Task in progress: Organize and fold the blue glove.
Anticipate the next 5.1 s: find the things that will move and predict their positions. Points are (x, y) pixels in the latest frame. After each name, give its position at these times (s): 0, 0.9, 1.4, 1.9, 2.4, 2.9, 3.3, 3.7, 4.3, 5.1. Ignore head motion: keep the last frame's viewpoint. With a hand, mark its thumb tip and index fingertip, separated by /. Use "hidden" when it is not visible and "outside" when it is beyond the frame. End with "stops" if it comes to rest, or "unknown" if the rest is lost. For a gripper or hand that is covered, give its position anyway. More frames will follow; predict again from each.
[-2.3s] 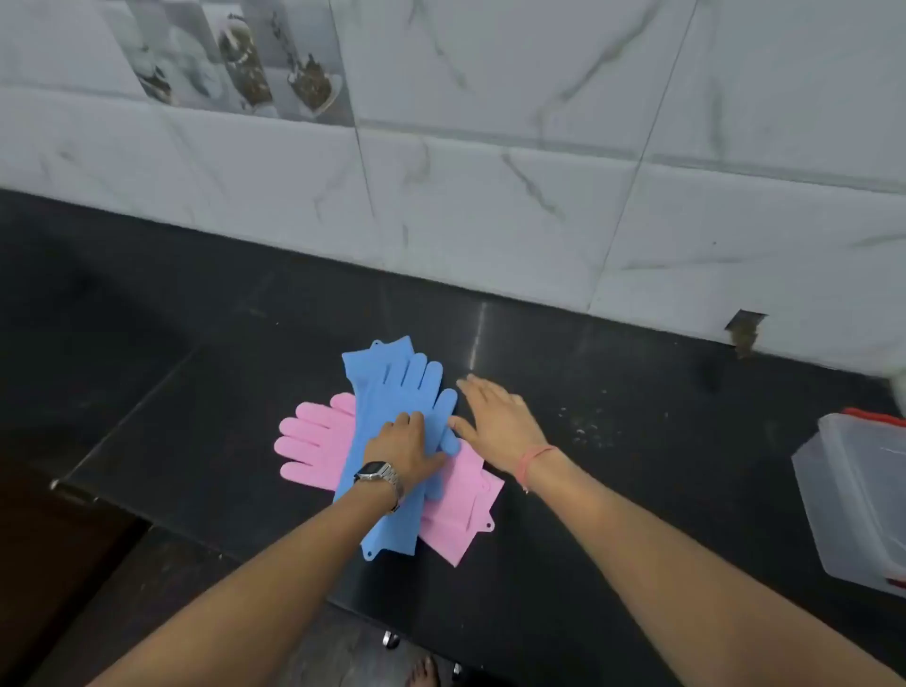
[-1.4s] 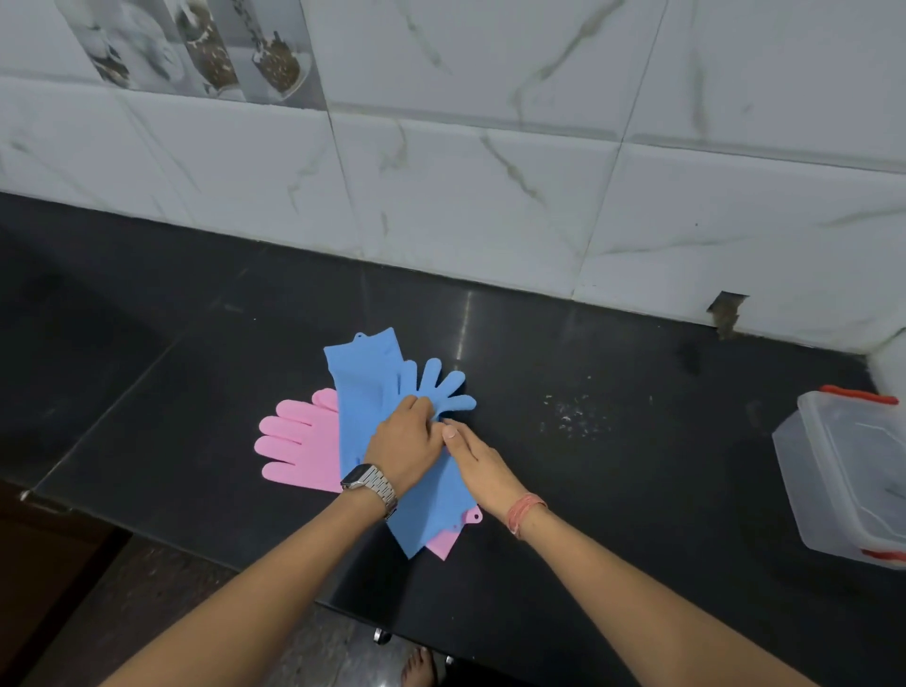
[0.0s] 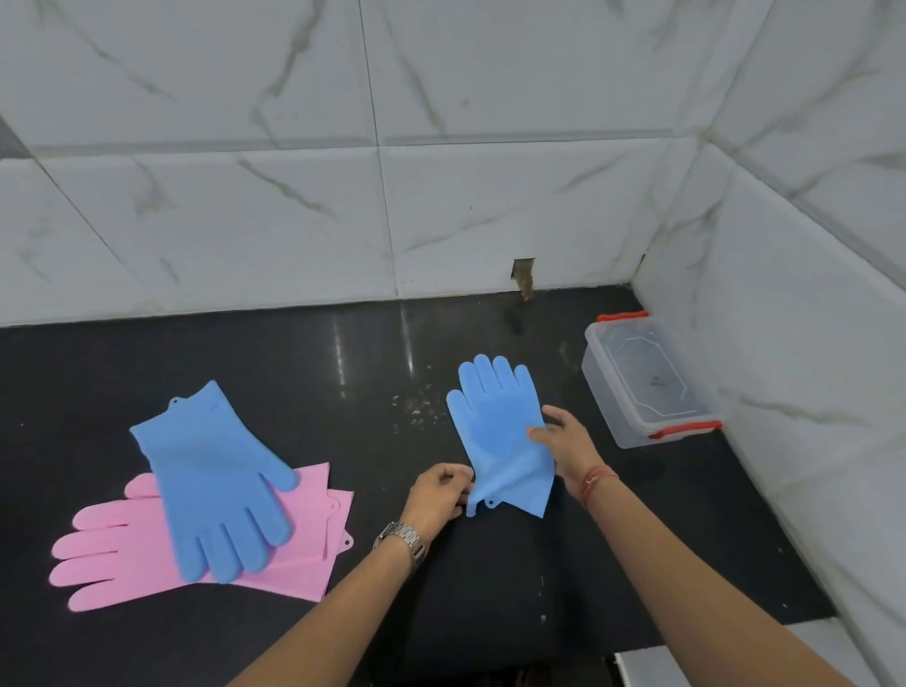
blue silicone glove: (212, 479) (212, 479) (212, 479) (215, 476) (234, 472) (282, 464) (396, 486) (447, 549) (476, 506) (501, 445)
left hand: (469, 469)/(472, 474) (481, 499)/(475, 466) (329, 478)/(329, 459) (200, 503)/(166, 496) (212, 483)/(186, 464) (285, 460)/(266, 426) (377, 507)/(410, 493) (412, 537)/(411, 550) (421, 477)/(415, 437) (486, 486)/(482, 477)
right hand: (527, 431)/(537, 412) (544, 473)/(537, 448) (477, 474)/(469, 437) (411, 489)/(395, 452) (384, 509)/(364, 476) (391, 511)/(370, 480) (422, 497)/(373, 440) (413, 562)/(388, 467) (478, 452)/(466, 452) (513, 418)/(506, 405)

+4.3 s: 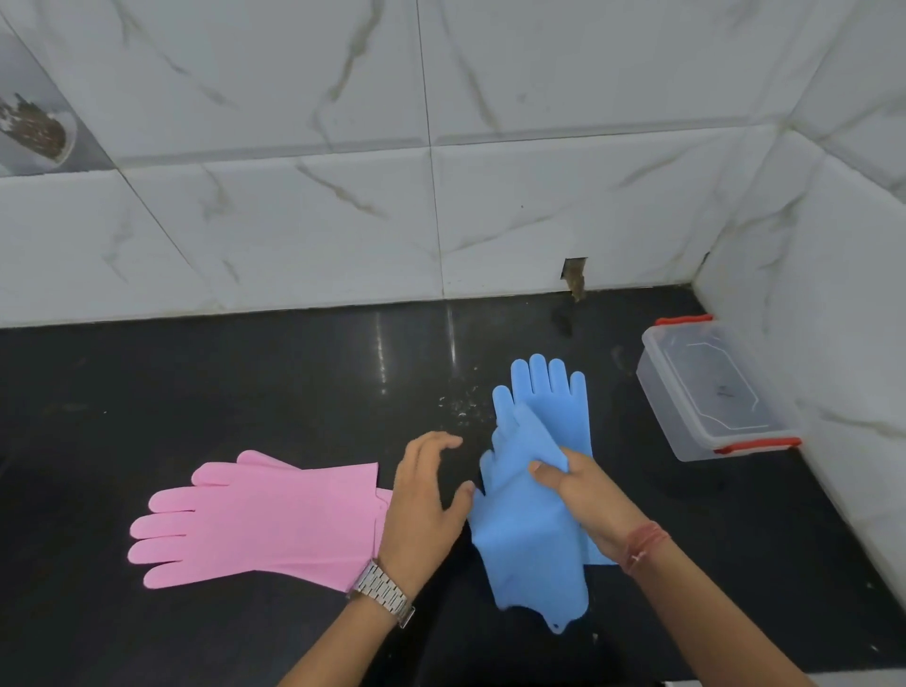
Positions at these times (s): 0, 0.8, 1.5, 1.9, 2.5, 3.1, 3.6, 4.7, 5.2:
blue silicone glove: (528, 517) (552, 454) (555, 466) (553, 472) (554, 466) (554, 467) (555, 467) (559, 504) (569, 490)
left hand: (471, 483)/(466, 442) (536, 495)/(532, 485) (525, 495)/(519, 501) (510, 452)/(505, 457) (501, 414)/(502, 417) (511, 445)/(502, 442) (521, 499)/(508, 481) (535, 532)/(527, 533) (534, 493)/(512, 506)
right hand: (529, 460)/(517, 460) (564, 425)/(557, 411) (579, 449)/(574, 433) (575, 437)/(575, 429) (582, 430)/(580, 409) (586, 467)/(598, 435) (600, 494)/(601, 466) (613, 519)/(594, 482) (595, 457)/(593, 463)

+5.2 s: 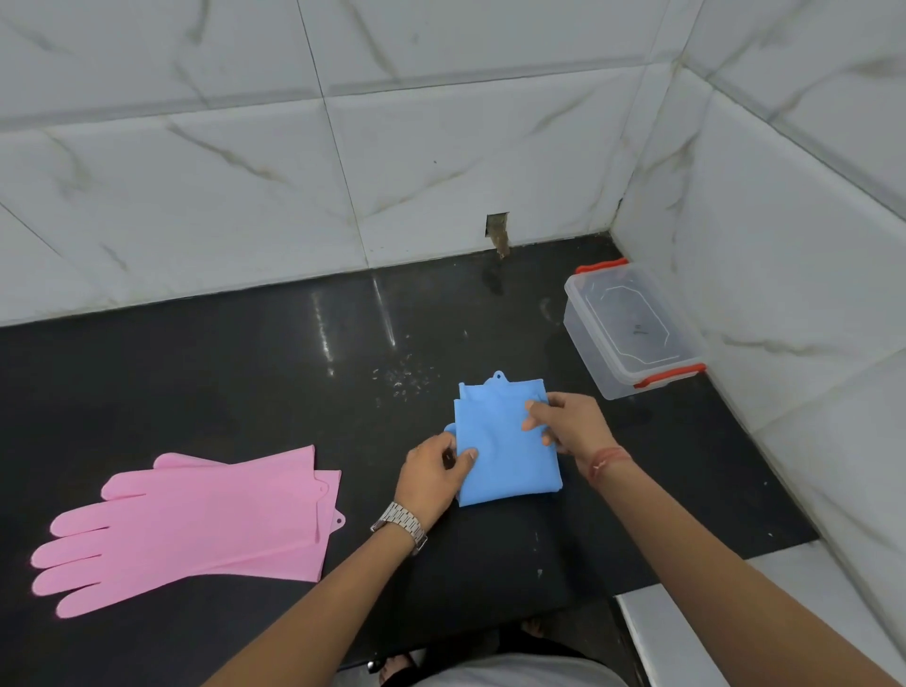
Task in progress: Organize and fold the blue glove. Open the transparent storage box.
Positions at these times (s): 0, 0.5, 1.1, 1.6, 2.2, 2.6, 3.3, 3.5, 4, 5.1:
blue silicone glove: (505, 442) (505, 434) (518, 430) (509, 421) (523, 421) (564, 418) stops
clear storage box with red latches: (627, 336) (627, 336) (627, 336) (627, 336) (627, 336) (627, 335) (635, 358) (638, 359) (650, 372) (661, 400)
clear plastic box lid: (636, 322) (636, 322) (636, 322) (636, 322) (636, 322) (637, 322) (642, 349) (645, 351) (657, 363) (668, 390)
left hand: (473, 450)/(453, 466) (468, 444)/(454, 452) (491, 453)/(511, 419) (520, 448)/(511, 407) (533, 440)/(527, 389) (566, 417)/(568, 382) (632, 429)/(643, 402) (630, 431)/(644, 405) (635, 441)/(648, 416) (622, 339)/(619, 328)
right hand: (527, 408)/(525, 414) (521, 401)/(542, 381) (522, 437)/(535, 410) (521, 434)/(524, 410) (635, 399)/(635, 373) (668, 389)/(670, 373) (664, 425)/(672, 415) (666, 424)/(674, 416) (676, 436)/(686, 437) (633, 377)/(650, 336)

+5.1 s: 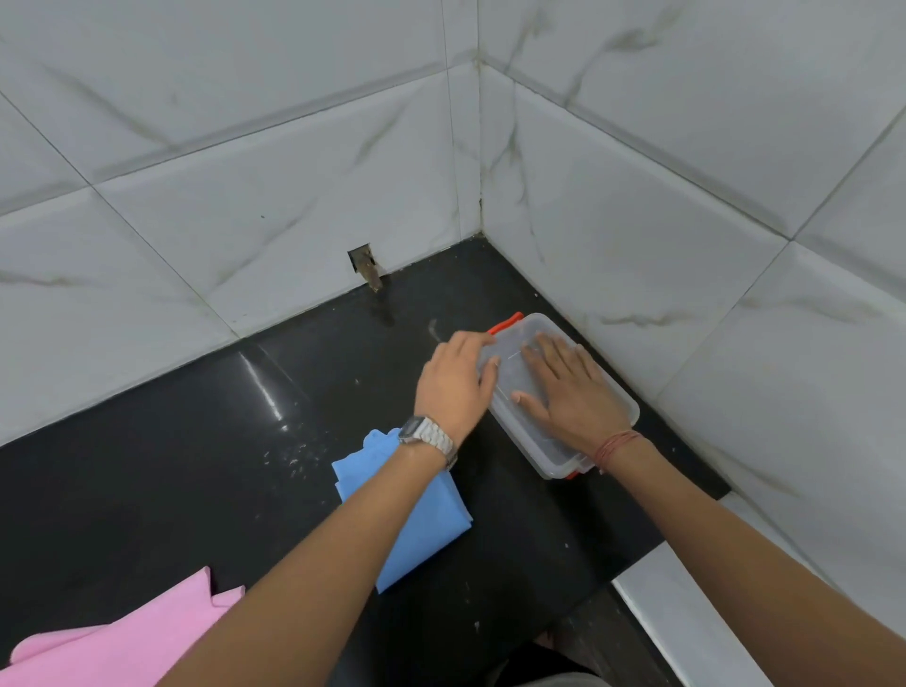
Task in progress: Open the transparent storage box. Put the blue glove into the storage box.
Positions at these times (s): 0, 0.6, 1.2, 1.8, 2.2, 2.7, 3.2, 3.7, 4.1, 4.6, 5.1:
blue silicone glove: (411, 510) (411, 510) (411, 510) (411, 510) (411, 510) (411, 510) (411, 510) (347, 507) (340, 519) (340, 515) (500, 371)
clear storage box with red latches: (552, 404) (547, 402) (549, 402) (539, 392) (523, 392) (523, 392) (519, 399) stops
clear plastic box lid: (555, 392) (551, 393) (550, 394) (540, 381) (524, 362) (380, 350) (309, 385) (306, 392) stops
left hand: (493, 357)/(491, 344) (484, 321)/(484, 347) (523, 359)/(518, 342) (590, 447)/(588, 422) (570, 415)/(560, 388) (316, 363)/(326, 366) (249, 431)/(253, 430) (450, 549)/(436, 487) (431, 541)/(425, 517) (442, 542)/(443, 507) (494, 468)/(483, 412)
right hand: (517, 390)/(528, 340) (512, 393)/(517, 343) (575, 356)/(571, 325) (580, 447)/(605, 428) (555, 439)/(585, 421) (555, 441)/(584, 418) (576, 469)/(578, 457) (470, 527)/(475, 509) (424, 528)/(416, 526) (441, 477)/(426, 470) (552, 349)/(546, 337)

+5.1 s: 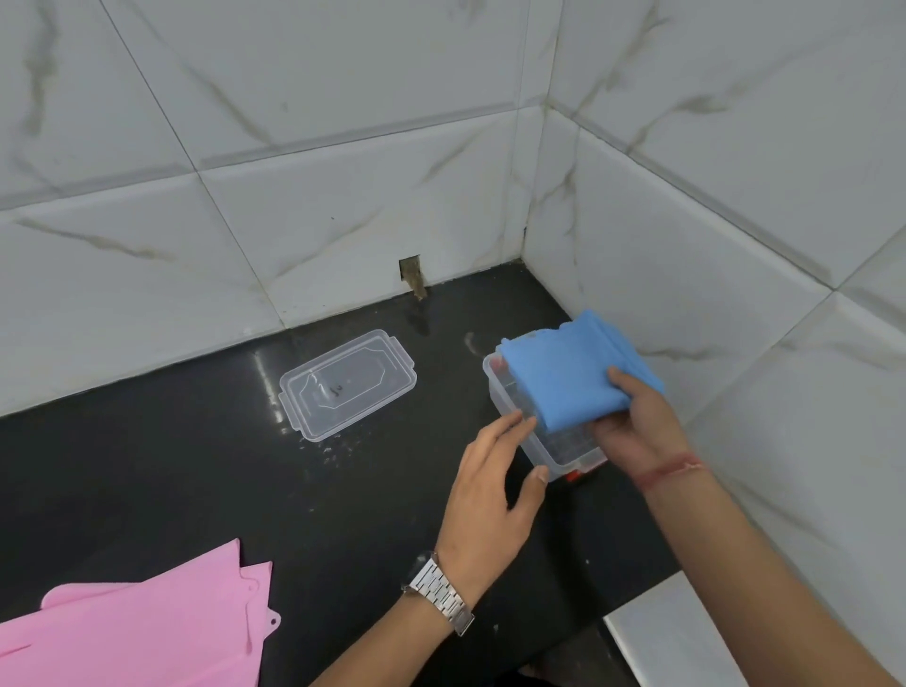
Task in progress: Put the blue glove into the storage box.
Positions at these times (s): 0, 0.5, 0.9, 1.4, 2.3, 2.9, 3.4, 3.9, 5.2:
blue silicone glove: (573, 371) (551, 380) (571, 378) (577, 387) (572, 408) (567, 413) (559, 402) (548, 400) (537, 399)
left hand: (543, 467)/(536, 415) (536, 477)/(539, 438) (585, 389)/(583, 364) (589, 394)/(581, 359) (571, 417)/(562, 379) (542, 427)/(534, 401) (540, 422)/(547, 393) (532, 425)/(541, 368) (537, 418)/(533, 401)
right hand: (599, 367)/(594, 355) (567, 389)/(568, 379) (587, 392)/(577, 385) (587, 395)/(579, 388) (594, 410)/(589, 399) (579, 436)/(580, 431) (572, 434)/(564, 404) (557, 426)/(539, 371) (549, 422)/(540, 383)

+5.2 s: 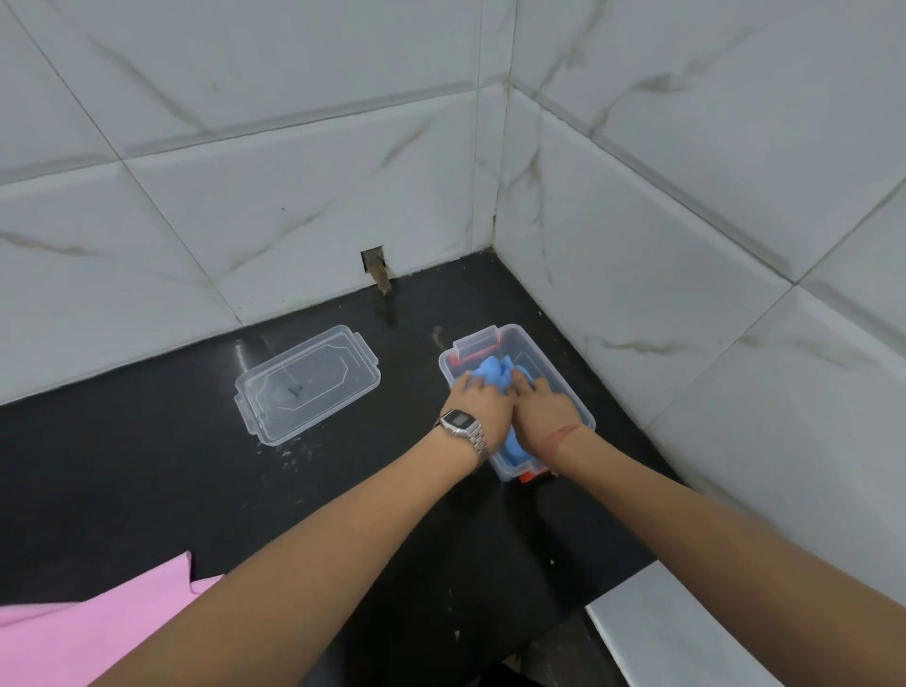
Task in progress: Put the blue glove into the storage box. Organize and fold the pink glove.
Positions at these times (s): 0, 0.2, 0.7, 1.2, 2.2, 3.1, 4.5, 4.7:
pink silicone glove: (85, 630) (85, 630) (85, 630) (85, 630) outside (75, 564) (380, 517) (386, 508)
left hand: (501, 416)/(498, 398) (524, 460)/(493, 451) (502, 478)/(506, 432) (227, 611)/(187, 558) outside outside (374, 648)/(388, 585) (403, 664)/(418, 612)
right hand: (514, 420)/(506, 379) (516, 441)/(507, 407) (512, 430)/(507, 411) (293, 501)/(280, 450) (228, 645)/(226, 585) (285, 579)/(277, 557) (370, 516)/(389, 455) (364, 508)/(382, 445)

